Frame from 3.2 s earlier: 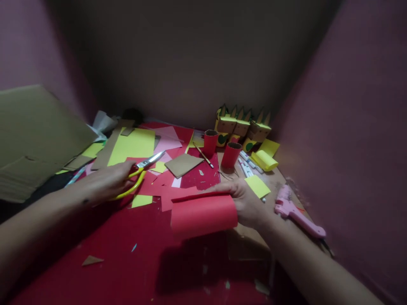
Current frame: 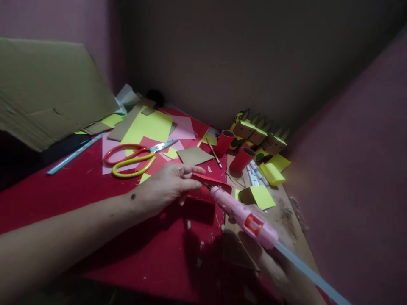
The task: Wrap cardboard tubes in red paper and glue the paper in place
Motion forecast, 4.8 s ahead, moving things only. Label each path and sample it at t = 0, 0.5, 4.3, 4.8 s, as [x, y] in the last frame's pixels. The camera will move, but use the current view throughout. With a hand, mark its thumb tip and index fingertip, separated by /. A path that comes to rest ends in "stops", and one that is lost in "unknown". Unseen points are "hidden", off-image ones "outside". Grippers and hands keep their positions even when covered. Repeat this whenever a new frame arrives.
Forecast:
pink hot glue gun: [245, 218] [233, 211] [248, 214] [253, 215]
right hand: [244, 231]/[231, 204] [235, 225]/[224, 197] [245, 230]/[238, 204] unknown

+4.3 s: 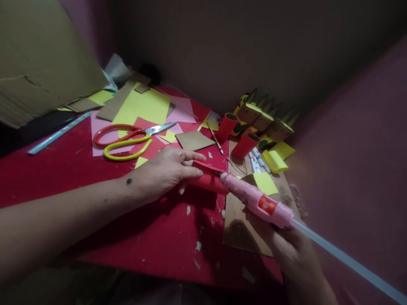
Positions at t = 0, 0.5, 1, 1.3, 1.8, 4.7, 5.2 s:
pink hot glue gun: [258, 201] [260, 202] [262, 203] [262, 204] [264, 205] [291, 204] [298, 213]

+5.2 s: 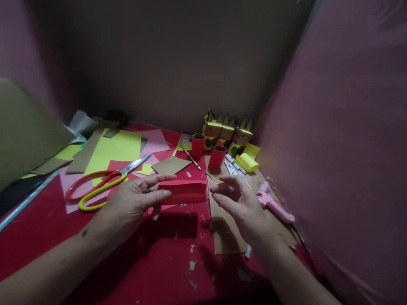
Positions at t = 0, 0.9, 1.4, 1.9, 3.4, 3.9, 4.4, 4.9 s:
red paper-wrapped cardboard tube: [181, 192] [185, 203] [186, 205] [187, 203] [188, 198] [188, 199] [187, 197] [181, 197]
left hand: [177, 192]/[176, 178] [179, 198]/[178, 185] [181, 198]/[179, 190] [181, 195]/[180, 188] [185, 193]/[183, 188] [188, 198]/[188, 189] [190, 198]/[187, 180] [189, 198]/[180, 177]
right hand: [213, 194]/[219, 181] [205, 202]/[202, 189] [207, 205]/[199, 192] [205, 204]/[199, 190] [196, 196]/[202, 193] [189, 198]/[196, 185] [189, 202]/[194, 186] [190, 204]/[192, 187]

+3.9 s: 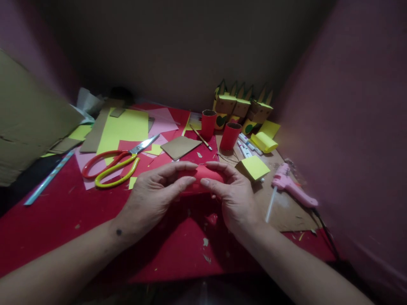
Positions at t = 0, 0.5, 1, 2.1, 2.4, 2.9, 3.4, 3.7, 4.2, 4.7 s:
red paper-wrapped cardboard tube: [198, 179] [198, 177] [191, 176] [200, 173] [190, 176] [191, 175] [192, 173] [201, 171] [199, 172] [193, 178]
left hand: [199, 177]/[199, 168] [201, 177]/[197, 159] [200, 177]/[189, 156] [193, 179]/[193, 149] [198, 175]/[188, 152] [201, 176]/[188, 154] [195, 172]/[185, 151] [198, 175]/[189, 152] [190, 169]/[190, 151] [201, 177]/[189, 155]
right hand: [200, 177]/[208, 164] [200, 181]/[205, 166] [201, 184]/[202, 166] [208, 179]/[211, 158] [212, 190]/[204, 159] [200, 177]/[201, 161] [205, 177]/[205, 160] [206, 175]/[211, 157] [213, 174]/[212, 159] [199, 183]/[202, 165]

